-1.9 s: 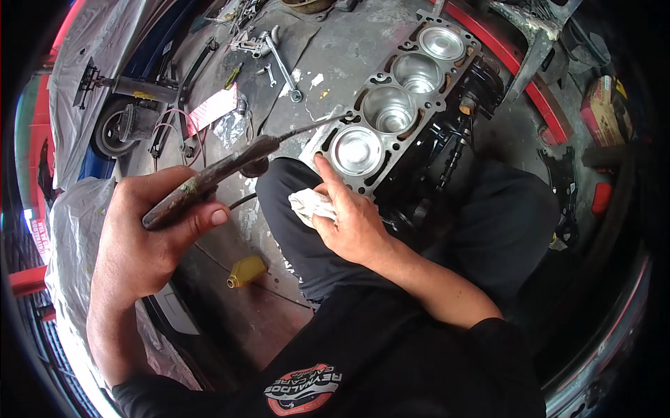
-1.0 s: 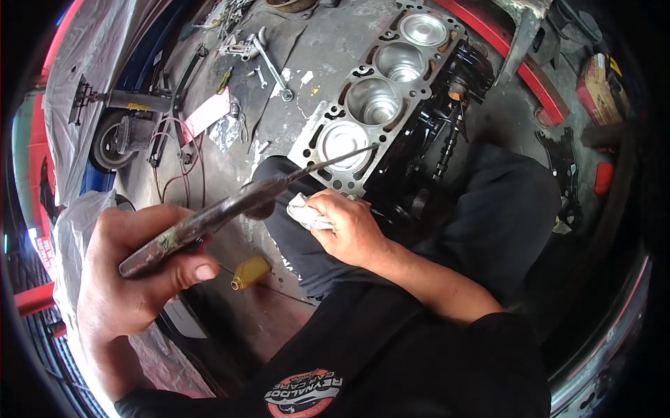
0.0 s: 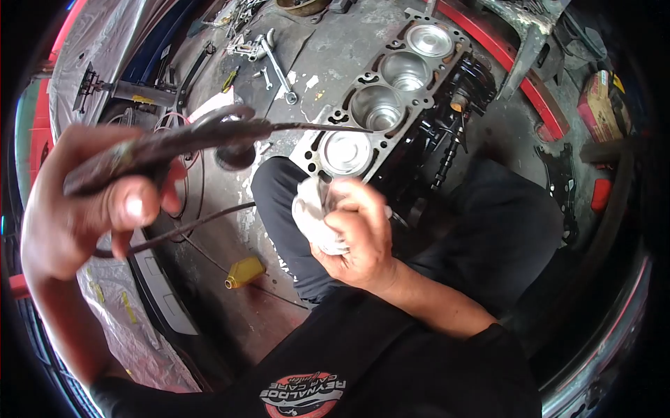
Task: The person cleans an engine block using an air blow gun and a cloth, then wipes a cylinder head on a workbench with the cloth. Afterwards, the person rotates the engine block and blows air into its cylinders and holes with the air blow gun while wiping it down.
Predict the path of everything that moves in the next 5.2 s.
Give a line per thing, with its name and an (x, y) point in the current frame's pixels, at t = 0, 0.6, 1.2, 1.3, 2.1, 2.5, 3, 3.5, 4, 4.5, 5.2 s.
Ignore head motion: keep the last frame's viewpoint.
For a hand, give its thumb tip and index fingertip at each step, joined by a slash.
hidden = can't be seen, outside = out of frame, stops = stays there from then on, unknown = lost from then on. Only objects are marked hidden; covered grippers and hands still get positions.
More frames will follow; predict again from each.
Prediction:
metal air blow gun with long nozzle: (215, 135) (271, 168) (214, 108) (171, 106) (217, 94) (253, 88) (270, 62) outside (267, 78) (246, 116) (314, 193)
white cloth rag: (316, 214) (314, 155) (388, 145) (368, 144) (358, 64) (336, 198) (342, 186) (342, 188) (429, 125) (377, 61) (378, 61)
left hand: (155, 197)/(155, 174) (244, 242)/(204, 202) (162, 163)/(162, 149) (119, 174)/(138, 163) (204, 143)/(195, 140) (242, 133)/(221, 134) (254, 97)/(231, 107) outside (242, 117)/(224, 120) (230, 145)/(220, 136) (290, 227)/(286, 206)
right hand: (317, 236)/(327, 209) (322, 163)/(326, 132) (406, 148)/(409, 120) (379, 147)/(375, 130) (363, 77)/(361, 74) (355, 206)/(335, 202) (357, 185)/(346, 177) (358, 188)/(346, 180) (450, 100)/(447, 97) (380, 65)/(371, 44) (373, 67)/(374, 58)

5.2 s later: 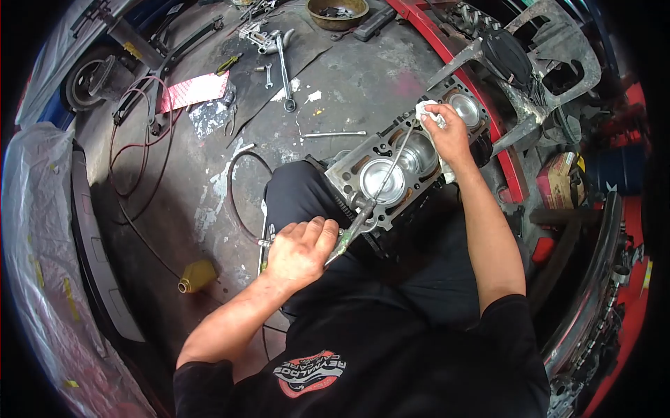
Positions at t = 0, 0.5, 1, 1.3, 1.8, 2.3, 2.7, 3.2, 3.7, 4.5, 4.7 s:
metal air blow gun with long nozzle: (362, 216) (338, 214) (324, 250) (306, 238) (301, 228) (347, 234) (400, 200) (533, 134) (515, 118) (319, 169) (381, 135)
white cloth rag: (429, 114) (421, 113) (417, 111) (428, 122) (418, 127) (511, 184) (465, 185) (468, 184) (460, 146) (485, 137) (458, 138)
left hand: (325, 245)/(330, 223) (311, 248)/(310, 222) (295, 276)/(298, 256) (286, 262)/(285, 245) (298, 259)/(288, 241) (332, 280)/(322, 250) (391, 243)/(373, 217) (541, 138)/(516, 112) (555, 170)/(473, 112) (335, 247)/(281, 212) (413, 204)/(335, 178)
right hand: (423, 117)/(426, 110) (416, 114)/(417, 103) (447, 89)/(439, 82) (429, 129)/(425, 112) (429, 130)/(413, 122) (529, 170)/(529, 163) (484, 173)/(484, 166) (486, 171)/(486, 164) (463, 158)/(465, 144) (494, 132)/(488, 116) (463, 147)/(460, 135)

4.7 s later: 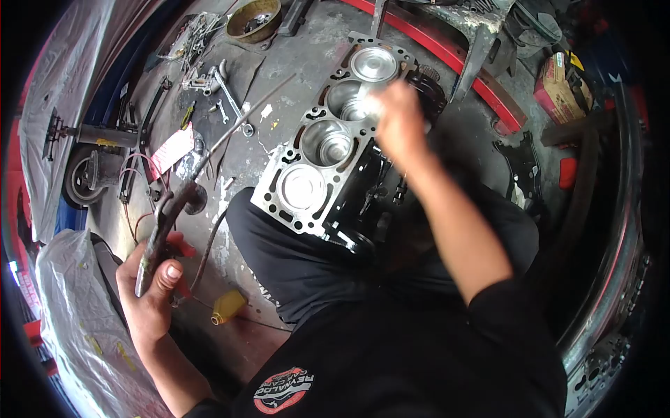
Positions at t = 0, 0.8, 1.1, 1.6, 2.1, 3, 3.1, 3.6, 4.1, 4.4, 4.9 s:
metal air blow gun with long nozzle: (176, 204) (328, 91) (340, 61) (344, 20) (304, 182) (310, 177) (311, 173) (366, 181) (413, 0) outside (155, 204)
white cloth rag: (370, 101) (321, 265) (321, 263) (360, 222) (329, 113) (335, 111) (333, 111) (354, 109) (359, 69) (360, 72) (386, 62)
left hand: (179, 264)/(180, 241) (312, 137)/(276, 140) (327, 104)/(284, 89) (329, 27)/(285, 14) (299, 232)/(283, 215) (301, 217)/(290, 214) (299, 216)/(288, 214) (342, 228)/(333, 211) outside outside (160, 273)/(169, 243)
right hand: (382, 108)/(369, 98) (331, 270)/(319, 266) (328, 267)/(322, 257) (350, 210)/(360, 182) (339, 113)/(347, 102) (342, 112)/(352, 102) (341, 113)/(352, 104) (363, 107)/(369, 103) (373, 64)/(380, 61) (367, 68)/(383, 55) (400, 80)/(386, 67)

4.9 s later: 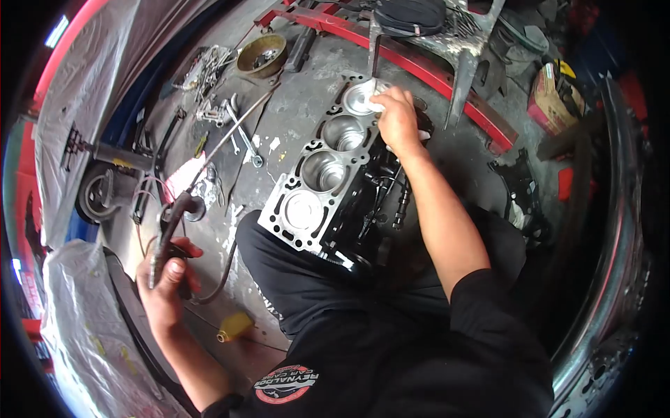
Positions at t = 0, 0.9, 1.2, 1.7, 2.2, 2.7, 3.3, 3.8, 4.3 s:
metal air blow gun with long nozzle: (178, 209) (332, 279) (209, 210) (235, 127) (322, 88) outside (411, 7) (301, 69) (204, 305)
white cloth rag: (372, 96) (389, 205) (468, 104) (378, 181) (438, 297) (458, 287) (470, 287) (470, 201) (428, 96)
left hand: (178, 259)/(186, 243) (311, 309)/(306, 290) (195, 244)/(207, 237) (225, 141)/(224, 152) (326, 94)/(298, 111) outside (407, 2)/(391, 6) (333, 64)/(296, 107) (169, 347)/(175, 318)
right hand: (386, 112)/(372, 101) (429, 166)/(411, 163) (497, 82)/(489, 79) (348, 216)/(336, 204) (455, 294)/(449, 273) (475, 290)/(470, 272) (484, 285)/(480, 270) (489, 178)/(471, 188) (424, 98)/(435, 87)

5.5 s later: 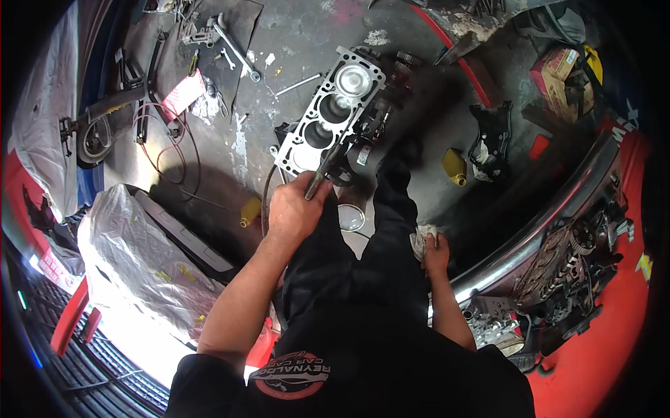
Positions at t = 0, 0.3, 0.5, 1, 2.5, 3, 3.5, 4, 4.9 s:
metal air blow gun with long nozzle: (326, 165) (343, 141) (333, 117) (288, 171) (293, 119) (312, 127) (291, 133) (218, 203) (280, 214)
white cloth rag: (423, 240) (434, 240) (441, 239) (429, 221) (393, 223) (405, 224) (412, 200) (350, 80) (373, 242)
left hand: (329, 182)/(317, 181) (342, 159)/(326, 156) (338, 130)/(319, 129) (300, 188)/(289, 186) (292, 144)/(279, 146) (311, 154)/(296, 156) (288, 161)/(274, 156) (224, 225)/(223, 222) (277, 241)/(270, 228)
right hand: (429, 236)/(430, 235) (448, 240)/(450, 237) (451, 240)/(450, 238) (442, 213)/(436, 212) (397, 226)/(397, 217) (409, 226)/(403, 224) (408, 211)/(407, 200) (316, 98)/(323, 90) (379, 249)/(383, 246)

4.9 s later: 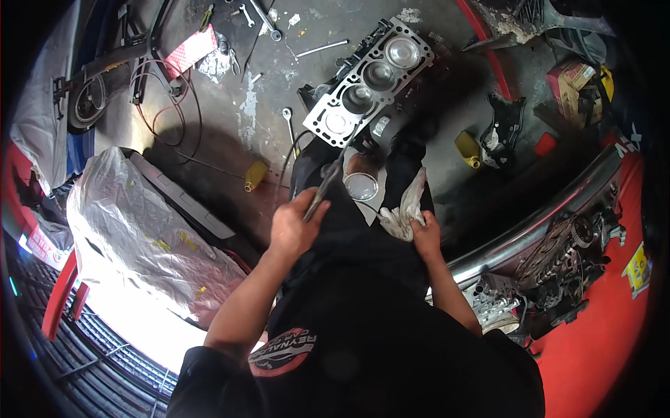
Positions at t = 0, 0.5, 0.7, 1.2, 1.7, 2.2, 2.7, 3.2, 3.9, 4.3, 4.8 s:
metal air blow gun with long nozzle: (331, 176) (366, 165) (367, 155) (380, 132) (376, 127) (379, 148) (392, 84) (352, 80) (404, 29) (409, 23) (435, 88)
white cloth rag: (404, 212) (425, 212) (430, 212) (441, 208) (452, 174) (477, 163) (438, 10) (397, 58) (473, 161) (479, 163) (494, 176)
left hand: (327, 205)/(317, 190) (363, 184)/(352, 177) (371, 176)/(354, 172) (385, 158)/(367, 158) (386, 147)/(366, 145) (387, 180)/(373, 165) (402, 102)/(386, 109) (360, 109)/(348, 110) (412, 44)/(388, 48) (415, 45)/(394, 53) (440, 105)/(417, 104)
right hand: (410, 220)/(413, 217) (433, 220)/(435, 217) (438, 220)/(439, 218) (447, 217)/(443, 213) (465, 181)/(472, 167) (495, 154)/(487, 143) (438, 38)/(434, 26) (392, 95)/(382, 83) (469, 170)/(471, 163) (490, 171)/(489, 171) (504, 188)/(500, 197)

